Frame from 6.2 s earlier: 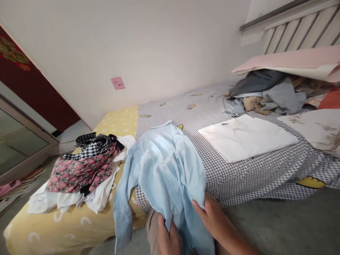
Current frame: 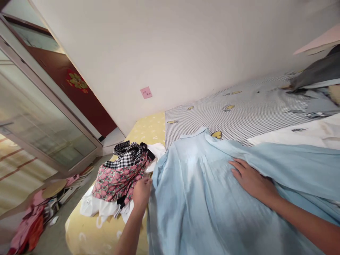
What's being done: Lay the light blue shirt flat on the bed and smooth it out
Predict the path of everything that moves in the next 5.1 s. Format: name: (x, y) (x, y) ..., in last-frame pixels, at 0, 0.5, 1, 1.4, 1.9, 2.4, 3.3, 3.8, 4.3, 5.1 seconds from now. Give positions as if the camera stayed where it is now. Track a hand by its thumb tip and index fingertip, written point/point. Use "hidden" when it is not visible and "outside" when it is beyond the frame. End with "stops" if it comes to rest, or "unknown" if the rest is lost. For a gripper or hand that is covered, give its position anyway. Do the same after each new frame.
light blue shirt: (207, 198) (205, 196) (199, 192) (200, 190) (202, 188) (205, 179) (210, 175) (215, 178) (221, 178) (220, 182)
right hand: (233, 168)/(229, 163) (234, 169)/(228, 163) (233, 169)/(228, 163) (233, 169)/(228, 163) (234, 169)/(228, 163) (233, 168)/(226, 160) (247, 169)/(239, 169) (273, 150)/(270, 145) (329, 118)/(332, 109) (234, 155)/(230, 149)

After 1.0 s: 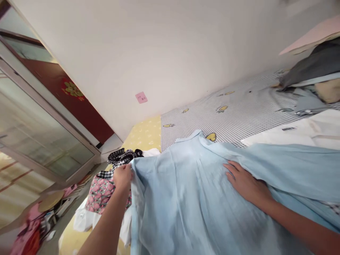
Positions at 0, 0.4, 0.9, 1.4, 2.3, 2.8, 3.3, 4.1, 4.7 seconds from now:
light blue shirt: (197, 198) (196, 196) (199, 194) (201, 185) (207, 179) (211, 183) (217, 183) (217, 187) (216, 190)
right hand: (228, 172)/(224, 166) (229, 173)/(224, 167) (230, 172)/(224, 166) (228, 171)/(221, 163) (241, 173)/(234, 173) (266, 151)/(263, 146) (316, 117)/(318, 108) (230, 158)/(225, 151) (236, 169)/(232, 159)

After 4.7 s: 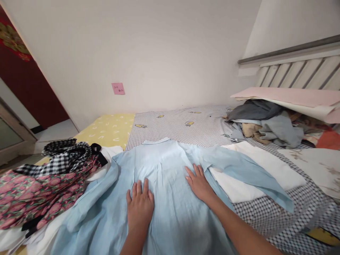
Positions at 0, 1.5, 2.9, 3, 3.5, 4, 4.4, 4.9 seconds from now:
light blue shirt: (167, 195) (160, 200) (156, 201) (156, 200) (158, 198) (156, 196) stops
left hand: (147, 192)/(146, 181) (116, 190)/(111, 185) (114, 205)/(112, 192) stops
right hand: (187, 177)/(186, 168) (188, 178)/(187, 169) (174, 192)/(171, 182) (178, 189)/(175, 179) (183, 185)/(181, 175) stops

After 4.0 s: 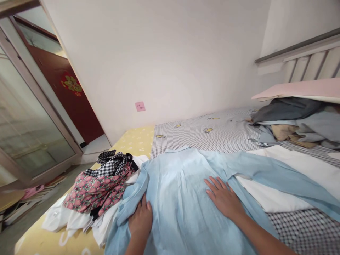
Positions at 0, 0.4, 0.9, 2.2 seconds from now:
light blue shirt: (182, 200) (182, 198) (182, 199) (196, 227)

